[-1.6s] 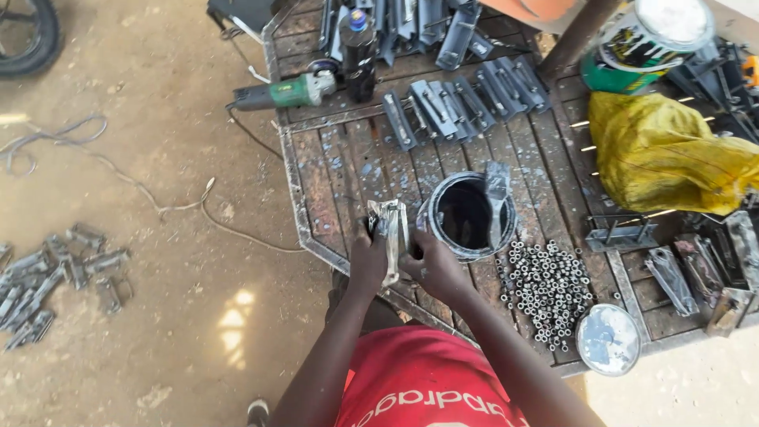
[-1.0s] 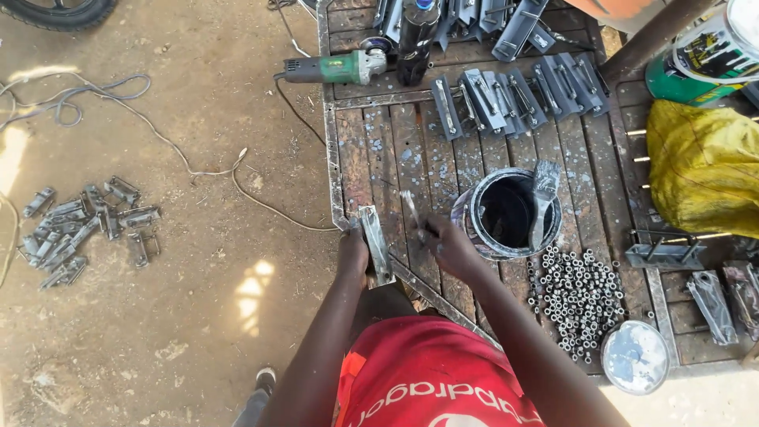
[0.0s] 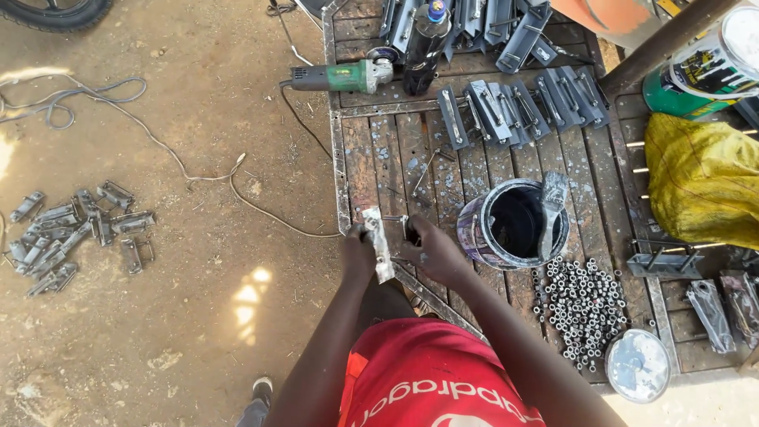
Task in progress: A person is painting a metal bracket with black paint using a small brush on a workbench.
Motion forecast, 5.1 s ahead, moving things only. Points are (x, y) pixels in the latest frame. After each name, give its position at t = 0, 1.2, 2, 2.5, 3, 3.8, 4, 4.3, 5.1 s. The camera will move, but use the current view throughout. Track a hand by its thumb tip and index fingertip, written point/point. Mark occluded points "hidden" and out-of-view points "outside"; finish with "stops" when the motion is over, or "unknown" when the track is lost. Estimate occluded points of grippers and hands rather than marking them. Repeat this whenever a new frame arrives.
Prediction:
metal angle bracket with holes: (378, 244) (444, 225) (442, 212) (433, 206) (445, 203) (452, 195) (451, 197) (457, 203) (482, 194)
paint-covered flat paintbrush: (551, 211) (551, 211) (554, 214) (577, 206) (517, 224) (544, 209) (569, 215) (585, 223) (586, 224)
thin metal strip with two bolts: (406, 231) (380, 137) stops
left hand: (372, 234)/(374, 234) (431, 237)/(430, 239) (422, 226)/(421, 225) (419, 222)/(405, 214) (430, 215)/(429, 216) (432, 211)/(433, 210) (436, 215)/(433, 215) (435, 210)/(433, 214) (454, 205)/(454, 207)
right hand: (405, 241)/(409, 235) (474, 201)/(472, 193) (568, 235)/(547, 226) (581, 223)/(575, 206) (523, 233)/(516, 220) (547, 214)/(544, 204) (583, 212)/(581, 210) (612, 215)/(599, 225) (607, 218)/(597, 226)

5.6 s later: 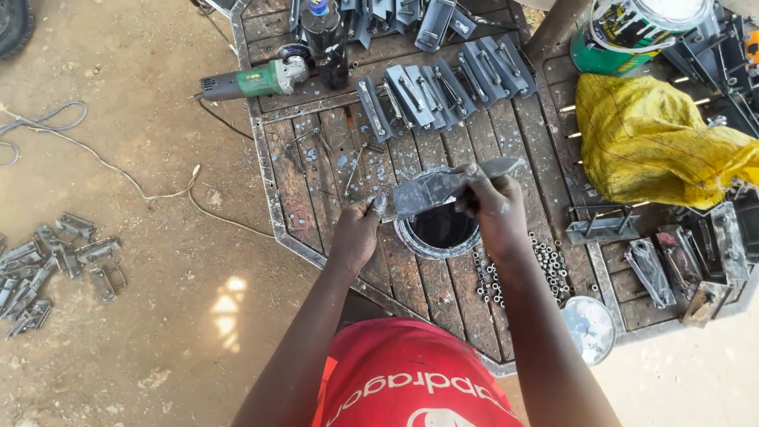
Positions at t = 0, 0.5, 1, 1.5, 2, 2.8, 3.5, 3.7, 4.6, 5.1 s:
metal angle bracket with holes: (415, 199) (411, 193) (419, 193) (423, 196) (420, 196) (429, 196) (427, 181) (418, 167) stops
paint-covered flat paintbrush: (457, 183) (465, 182) (457, 179) (498, 182) (529, 187) (466, 189) (514, 185) (454, 209) (454, 256) (466, 235)
left hand: (380, 200)/(385, 219) (374, 197)/(381, 213) (380, 196)/(388, 213) (383, 195)/(389, 216) (377, 193)/(387, 206) (393, 200)/(402, 212) (394, 192)/(397, 205) (394, 186)/(397, 195) (386, 190)/(386, 196) (383, 199)/(380, 205)
right hand: (476, 168)/(469, 185) (488, 167)/(477, 176) (471, 171)/(465, 182) (514, 170)/(506, 187) (545, 178)/(532, 188) (482, 179)/(470, 190) (518, 192)/(509, 189) (460, 225)/(456, 207) (451, 262)/(447, 246) (475, 246)/(459, 235)

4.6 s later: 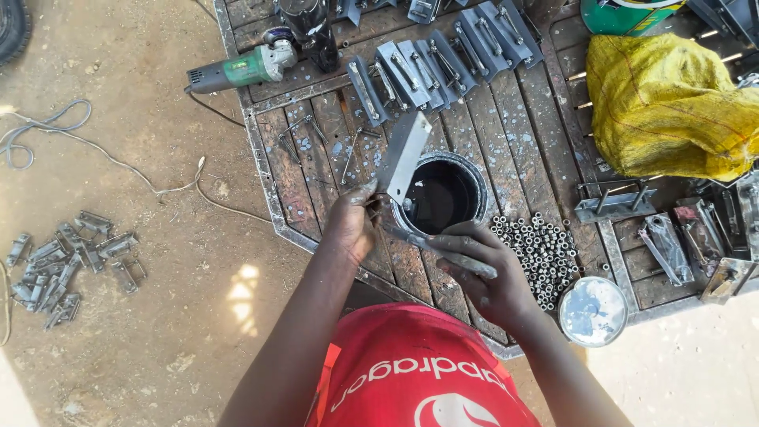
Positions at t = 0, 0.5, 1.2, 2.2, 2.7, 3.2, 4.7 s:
metal angle bracket with holes: (403, 157) (408, 155) (429, 181) (441, 187) (427, 177) stops
paint-covered flat paintbrush: (441, 250) (450, 230) (465, 218) (571, 167) (437, 265) (560, 173) (450, 201)
left hand: (376, 180)/(376, 185) (374, 189)/(372, 195) (389, 201)/(394, 204) (391, 215)/(397, 209) (388, 201)/(394, 205) stops
right hand: (439, 257)/(433, 240) (459, 241)/(444, 230) (472, 226)/(464, 217) (589, 186)/(581, 168) (449, 276)/(433, 272) (566, 177)/(556, 190) (462, 201)/(452, 205)

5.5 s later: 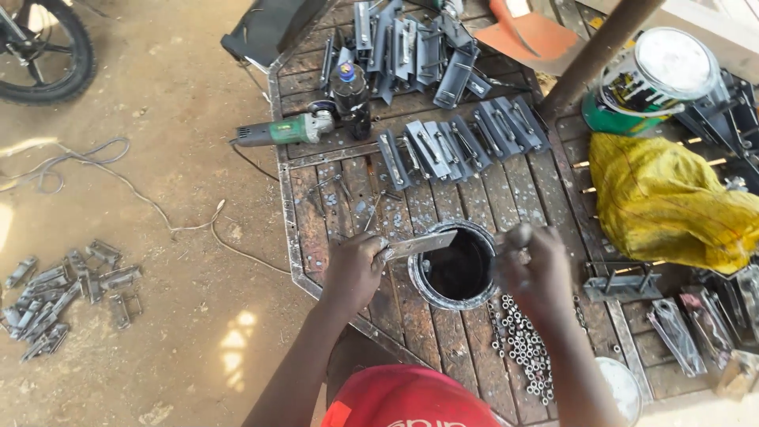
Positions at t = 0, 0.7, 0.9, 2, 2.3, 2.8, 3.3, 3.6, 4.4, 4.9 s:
metal angle bracket with holes: (417, 244) (364, 240) (363, 242) (368, 238) (388, 248) (392, 254) (390, 240) (387, 235) (387, 245) (396, 244)
paint-covered flat paintbrush: (517, 247) (386, 253) (385, 248) (433, 254) (462, 252) (439, 246) (401, 255) (468, 237) (457, 260) (476, 254)
left hand: (384, 255)/(385, 256) (359, 249)/(356, 246) (364, 240)/(351, 253) (345, 269)/(361, 277) (360, 273)/(377, 283) (358, 277)/(374, 288) (359, 267)/(368, 281) (355, 259)/(367, 274) (352, 259)/(354, 256) (364, 257)/(372, 263)
right hand: (505, 248)/(501, 252) (371, 255)/(379, 246) (368, 246)/(379, 243) (429, 246)/(419, 244) (474, 253)/(460, 239) (444, 249)/(441, 236) (414, 269)/(406, 256) (456, 250)/(456, 235) (460, 267)/(461, 257) (473, 257)/(475, 247)

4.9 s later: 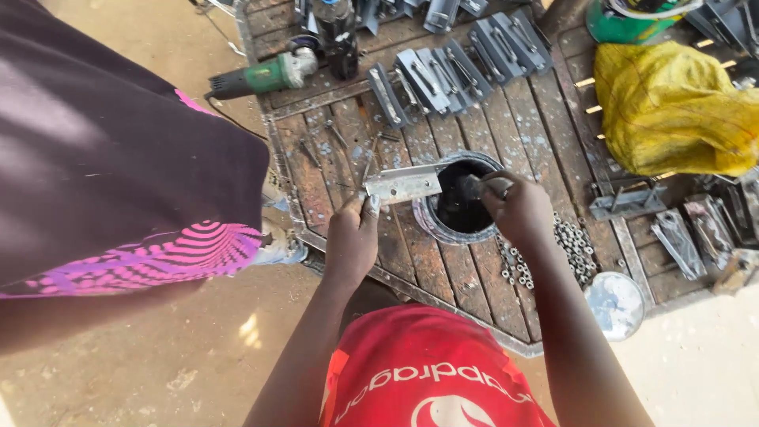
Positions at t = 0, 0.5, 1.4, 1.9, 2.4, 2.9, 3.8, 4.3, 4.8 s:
metal angle bracket with holes: (402, 185) (450, 189) (466, 169) (468, 164) (469, 172) (473, 180) (483, 191) (470, 184) (477, 180)
paint-covered flat paintbrush: (484, 187) (562, 204) (499, 174) (495, 171) (564, 169) (565, 184) (532, 206) (578, 209) (531, 219)
left hand: (370, 201)/(379, 208) (409, 198)/(425, 213) (429, 177)/(445, 188) (427, 174)/(446, 185) (426, 179)/(440, 197) (429, 185)/(439, 199) (438, 192)/(448, 203) (428, 184)/(438, 199) (427, 182)/(439, 193)
right hand: (481, 191)/(482, 181) (584, 212)/(577, 202) (516, 184)/(513, 169) (513, 176)/(509, 165) (580, 177)/(572, 168) (595, 178)/(588, 180) (540, 203)/(531, 203) (578, 210)/(569, 208) (542, 241)/(531, 233)

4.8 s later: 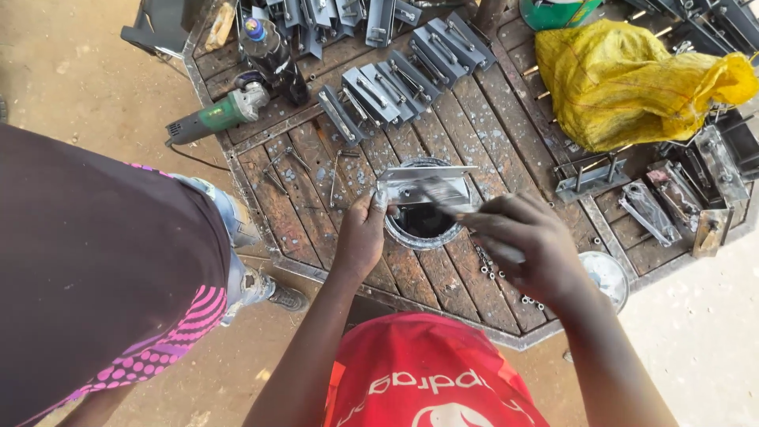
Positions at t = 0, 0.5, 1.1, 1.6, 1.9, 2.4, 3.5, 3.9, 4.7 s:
paint-covered flat paintbrush: (465, 219) (449, 241) (460, 187) (430, 183) (480, 195) (445, 182) (527, 183) (476, 184) (506, 185)
left hand: (375, 196)/(392, 204) (378, 193)/(391, 196) (380, 201)/(382, 192) (378, 192)/(398, 202) (380, 198)/(398, 216) (386, 202)/(405, 216) (374, 202)/(387, 201) (394, 199)/(410, 213) (387, 197)/(399, 208)
right hand: (477, 240)/(468, 233) (451, 261)/(444, 251) (475, 190)/(462, 181) (441, 189)/(430, 177) (480, 207)/(469, 196) (456, 188)/(445, 172) (538, 175)/(530, 177) (494, 190)/(483, 180) (534, 182)/(523, 180)

